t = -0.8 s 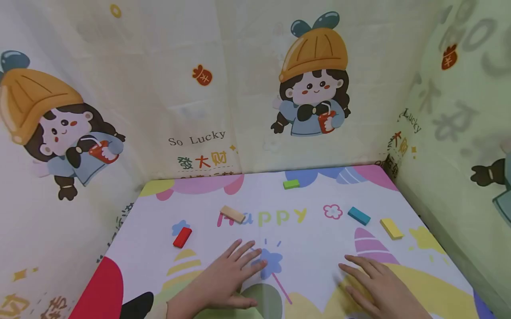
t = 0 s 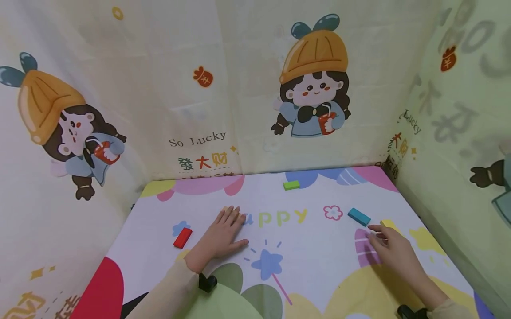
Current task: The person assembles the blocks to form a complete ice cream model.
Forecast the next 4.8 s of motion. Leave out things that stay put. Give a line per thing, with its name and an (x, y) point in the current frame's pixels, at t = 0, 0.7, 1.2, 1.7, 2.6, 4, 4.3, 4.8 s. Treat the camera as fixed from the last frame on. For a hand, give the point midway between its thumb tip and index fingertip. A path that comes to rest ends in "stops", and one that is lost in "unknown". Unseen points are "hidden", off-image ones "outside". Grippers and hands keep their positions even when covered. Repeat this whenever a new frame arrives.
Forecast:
plain wooden block: (231, 214) (230, 212) (233, 217) (243, 224) (277, 249) (298, 276) stops
blue block: (359, 216) (359, 217) (359, 217) (357, 218) (350, 222) (304, 240) (297, 244) (294, 253)
left hand: (246, 230) (244, 231) (246, 237) (254, 249) (285, 288) (302, 306) (305, 309) (304, 305)
right hand: (370, 235) (369, 223) (369, 223) (368, 224) (359, 229) (313, 244) (307, 248) (304, 256)

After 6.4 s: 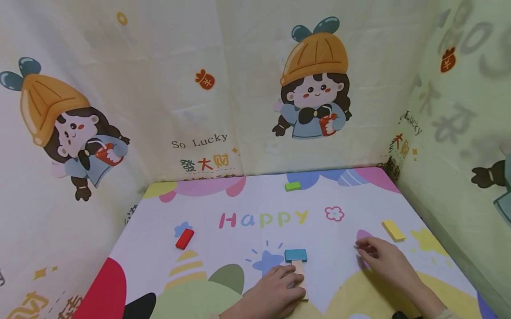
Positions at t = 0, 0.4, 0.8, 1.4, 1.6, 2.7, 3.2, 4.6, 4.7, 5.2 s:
yellow block: (394, 230) (394, 230) (393, 230) (389, 230) (383, 228) (335, 225) (317, 226) (294, 245) stops
right hand: (359, 253) (392, 249) (406, 242) (401, 237) (395, 235) (346, 230) (327, 229) (303, 246) stops

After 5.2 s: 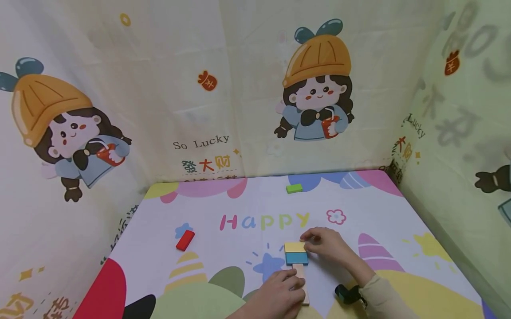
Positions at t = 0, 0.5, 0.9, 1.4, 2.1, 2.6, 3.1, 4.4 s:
green block: (295, 188) (295, 188) (295, 188) (293, 188) (292, 196) (291, 208) (292, 223) (293, 238)
left hand: (303, 307) (304, 305) (305, 305) (305, 305) (304, 307) (305, 308) (304, 308) (286, 300)
right hand: (305, 247) (308, 222) (307, 198) (300, 186) (300, 196) (299, 210) (300, 224) (296, 263)

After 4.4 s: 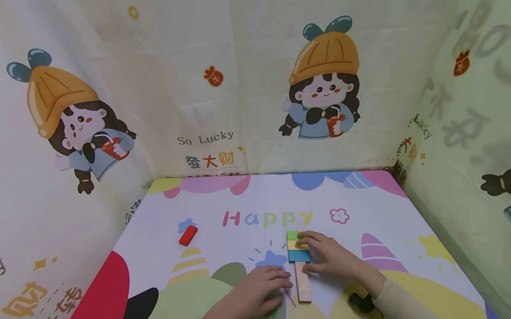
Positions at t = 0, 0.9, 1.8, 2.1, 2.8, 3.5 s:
red block: (188, 235) (189, 235) (206, 226) (218, 224) (242, 221) (268, 219)
left hand: (288, 297) (181, 240) (200, 227) (212, 224) (238, 219) (268, 217)

